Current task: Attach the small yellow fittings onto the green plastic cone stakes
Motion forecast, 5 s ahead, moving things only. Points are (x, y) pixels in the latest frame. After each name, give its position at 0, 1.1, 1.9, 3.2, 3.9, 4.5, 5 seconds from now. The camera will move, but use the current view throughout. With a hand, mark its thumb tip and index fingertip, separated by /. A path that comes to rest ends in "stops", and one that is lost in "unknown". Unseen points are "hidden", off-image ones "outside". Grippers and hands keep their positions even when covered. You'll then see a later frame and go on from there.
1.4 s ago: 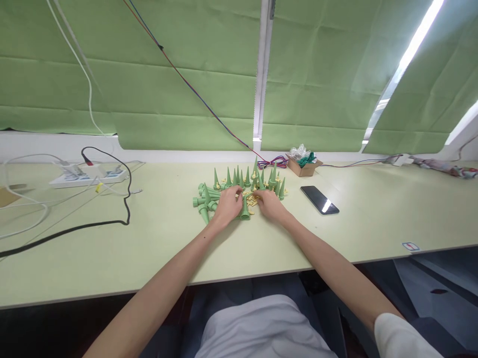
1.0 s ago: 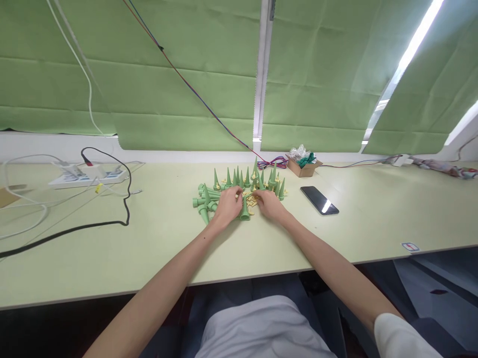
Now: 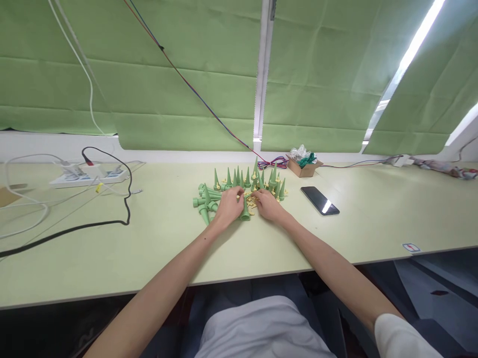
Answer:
green plastic cone stake: (246, 211) (246, 211) (246, 211) (246, 211) (245, 205) (247, 206) (243, 199)
left hand: (243, 194)/(247, 195) (244, 195)/(247, 195) (249, 191)/(250, 195) (249, 189)/(248, 200) (254, 206)/(250, 212) (257, 209)/(250, 213) (249, 197)/(251, 194)
right hand: (258, 200)/(250, 197) (258, 199)/(252, 200) (254, 192)/(249, 192) (255, 188)/(251, 192) stops

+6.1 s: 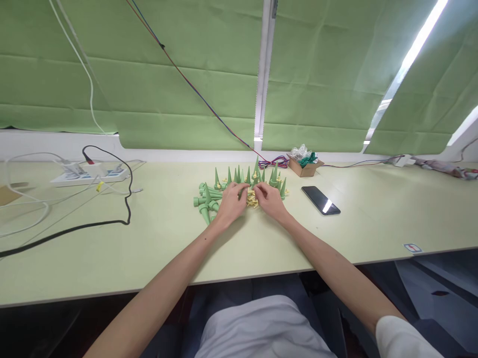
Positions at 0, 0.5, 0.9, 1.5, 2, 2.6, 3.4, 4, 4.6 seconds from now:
left hand: (246, 189)/(251, 187) (252, 196)/(253, 187) stops
right hand: (255, 188)/(255, 194) (255, 188)/(255, 194) (255, 188)/(254, 194) (254, 188)/(256, 196) (255, 186)/(262, 199) (256, 183)/(262, 203) (252, 187)/(263, 201) (252, 188)/(264, 201) (258, 182)/(259, 202)

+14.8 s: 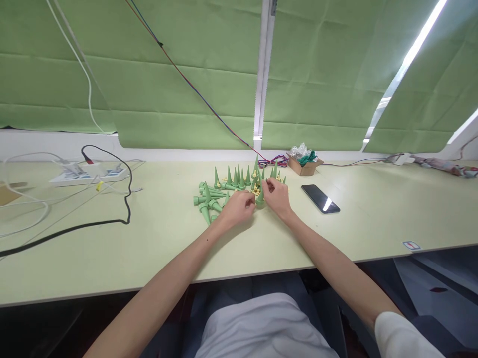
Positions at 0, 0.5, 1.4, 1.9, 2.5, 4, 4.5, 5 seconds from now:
green plastic cone stake: hidden hidden hidden hidden (235, 197) (239, 187) (241, 210) (244, 216)
left hand: (249, 204)/(254, 209) (247, 198)/(252, 201) (243, 192)/(247, 194) (239, 189)/(243, 191) (238, 197)/(240, 196) (240, 191)/(238, 188) (240, 198)/(239, 193) (241, 205)/(243, 201)
right hand: (263, 181)/(268, 191) (266, 183)/(267, 187) (271, 181)/(271, 183) (250, 198)/(250, 202) (248, 204)/(246, 207) (249, 207)/(241, 209) (252, 205)/(243, 207) (251, 204)/(240, 194)

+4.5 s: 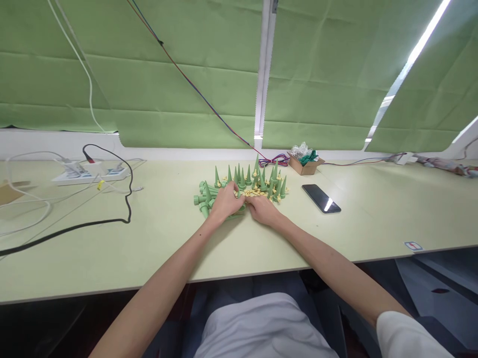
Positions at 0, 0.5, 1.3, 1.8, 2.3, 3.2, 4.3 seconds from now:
small yellow fitting: hidden (244, 201) (247, 202) (246, 197) (245, 192) (249, 188) (255, 188)
left hand: (241, 197)/(239, 192) (242, 204)/(243, 200) (241, 192)/(243, 192) (242, 192)/(244, 192) (242, 192)/(244, 189) (253, 197)/(253, 191) (253, 189)/(254, 194)
right hand: (252, 205)/(243, 206) (251, 204)/(241, 193) (253, 205)/(244, 202) (250, 204)/(244, 202) (248, 195)/(243, 197) (251, 187)/(250, 189) (258, 182)/(259, 189)

